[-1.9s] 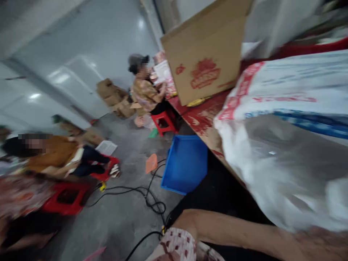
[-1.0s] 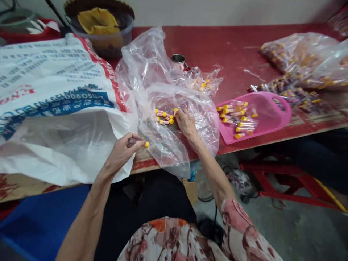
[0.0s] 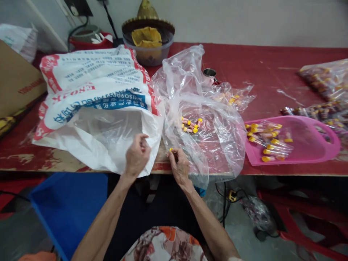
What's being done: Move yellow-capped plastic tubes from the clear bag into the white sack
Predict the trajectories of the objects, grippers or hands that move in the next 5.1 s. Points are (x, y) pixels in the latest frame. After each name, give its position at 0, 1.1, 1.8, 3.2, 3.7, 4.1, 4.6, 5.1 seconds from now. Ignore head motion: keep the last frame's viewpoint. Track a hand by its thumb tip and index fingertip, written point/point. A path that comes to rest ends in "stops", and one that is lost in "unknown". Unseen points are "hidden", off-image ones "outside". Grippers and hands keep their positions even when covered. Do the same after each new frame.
yellow-capped plastic tube: hidden (150, 170) hidden hidden (183, 145) hidden hidden hidden
yellow-capped plastic tube: (173, 151) (166, 147) (163, 153) (167, 152) (185, 138) hidden hidden hidden
left hand: (145, 144)/(147, 136) (159, 151)/(155, 148) (162, 150)/(161, 150) (168, 149)/(163, 151) (192, 135)/(186, 135) (274, 135)/(261, 129) (154, 149)/(156, 147) (133, 133)/(132, 130)
right hand: (170, 152)/(169, 153) (172, 142)/(170, 147) (187, 151)/(182, 148) (181, 151)/(178, 148) (178, 150)/(176, 150) unknown

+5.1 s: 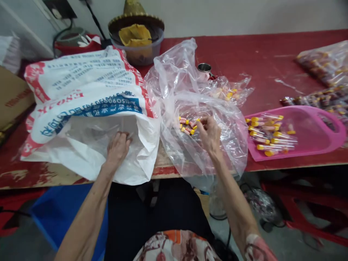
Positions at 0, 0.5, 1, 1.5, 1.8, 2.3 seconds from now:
yellow-capped plastic tube: (200, 121) (173, 150) (165, 154) (164, 156) hidden hidden
yellow-capped plastic tube: hidden (199, 123) (199, 123) (198, 122) (202, 122) (176, 152)
left hand: (129, 139)/(129, 136) (144, 147)/(142, 141) (161, 155)/(159, 149) (163, 154)/(160, 153) (164, 156)/(163, 156) (162, 160)/(164, 161)
right hand: (196, 123)/(194, 126) (176, 148)/(173, 150) (170, 153)/(168, 157) (200, 123)/(196, 120) (200, 122)/(200, 122) (177, 156)/(177, 153)

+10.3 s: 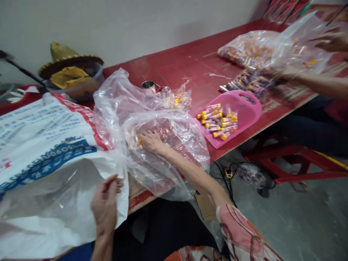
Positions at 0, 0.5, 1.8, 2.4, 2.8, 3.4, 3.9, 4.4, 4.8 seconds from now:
clear plastic bag: (152, 138) (139, 136) hidden (144, 131) stops
yellow-capped plastic tube: hidden hidden hidden (159, 129) (135, 171) (95, 203) hidden hidden hidden
yellow-capped plastic tube: hidden hidden hidden hidden hidden hidden (159, 141) (144, 160) (130, 195)
left hand: (116, 179)/(115, 175) (82, 158)/(72, 160) (90, 128)/(92, 126) (87, 171)/(84, 165) (81, 175)/(80, 175) (112, 194)/(115, 184) (133, 183)/(131, 185) (134, 190)/(135, 192) (73, 201)/(73, 196)
right hand: (142, 143)/(139, 139) (131, 140)/(127, 138) unknown

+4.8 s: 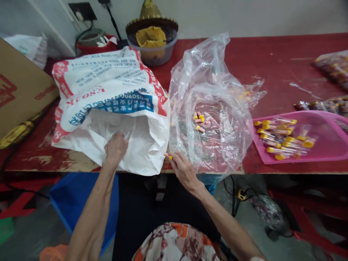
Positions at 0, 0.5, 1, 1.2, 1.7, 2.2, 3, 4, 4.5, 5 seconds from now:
yellow-capped plastic tube: hidden (147, 164) hidden hidden hidden (195, 164) (195, 164) hidden hidden (178, 146)
yellow-capped plastic tube: (169, 157) (170, 152) (171, 157) (173, 155) (171, 155) (171, 140) (188, 139) hidden hidden (175, 135)
yellow-capped plastic tube: (200, 128) (200, 128) (200, 128) (200, 128) (209, 127) (179, 144) (197, 141) hidden hidden (188, 152)
left hand: (125, 138)/(125, 135) (155, 153)/(153, 147) (171, 156)/(166, 155) (173, 156)/(168, 156) (174, 153)/(171, 154) (176, 137)/(172, 140) (192, 135)/(182, 137) (172, 145)/(174, 138) (173, 149)/(176, 143) (174, 136)/(174, 136)
right hand: (171, 158)/(166, 154) (171, 155)/(167, 151) (180, 157)/(175, 147) (208, 136)/(203, 128) (207, 128)/(204, 121) (180, 146)/(181, 143) (199, 140)/(196, 141) unknown

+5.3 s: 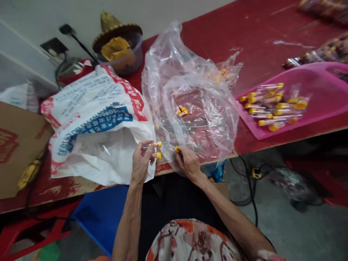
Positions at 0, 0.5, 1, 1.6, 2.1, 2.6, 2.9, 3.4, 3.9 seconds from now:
yellow-capped plastic tube: (156, 155) (158, 156) (160, 156) (162, 158) (167, 146) hidden hidden hidden hidden
yellow-capped plastic tube: (154, 145) (158, 147) (160, 146) (159, 149) (159, 139) hidden hidden hidden hidden
yellow-capped plastic tube: (177, 149) (179, 149) (180, 149) (178, 148) (175, 147) (176, 148) (176, 148) (178, 151) (166, 156)
left hand: (156, 142)/(153, 142) (160, 145)/(156, 146) (163, 146)/(160, 145) (162, 147)/(158, 147) (166, 136)/(160, 137) (266, 89)/(243, 83) (167, 132)/(164, 129) unknown
right hand: (177, 151)/(175, 149) (180, 149)/(178, 149) (179, 150)/(176, 149) (178, 150)/(176, 148) (172, 148)/(174, 147) (174, 148)/(175, 149) (178, 150)/(176, 150) (179, 154)/(177, 151) (161, 161)/(168, 154)

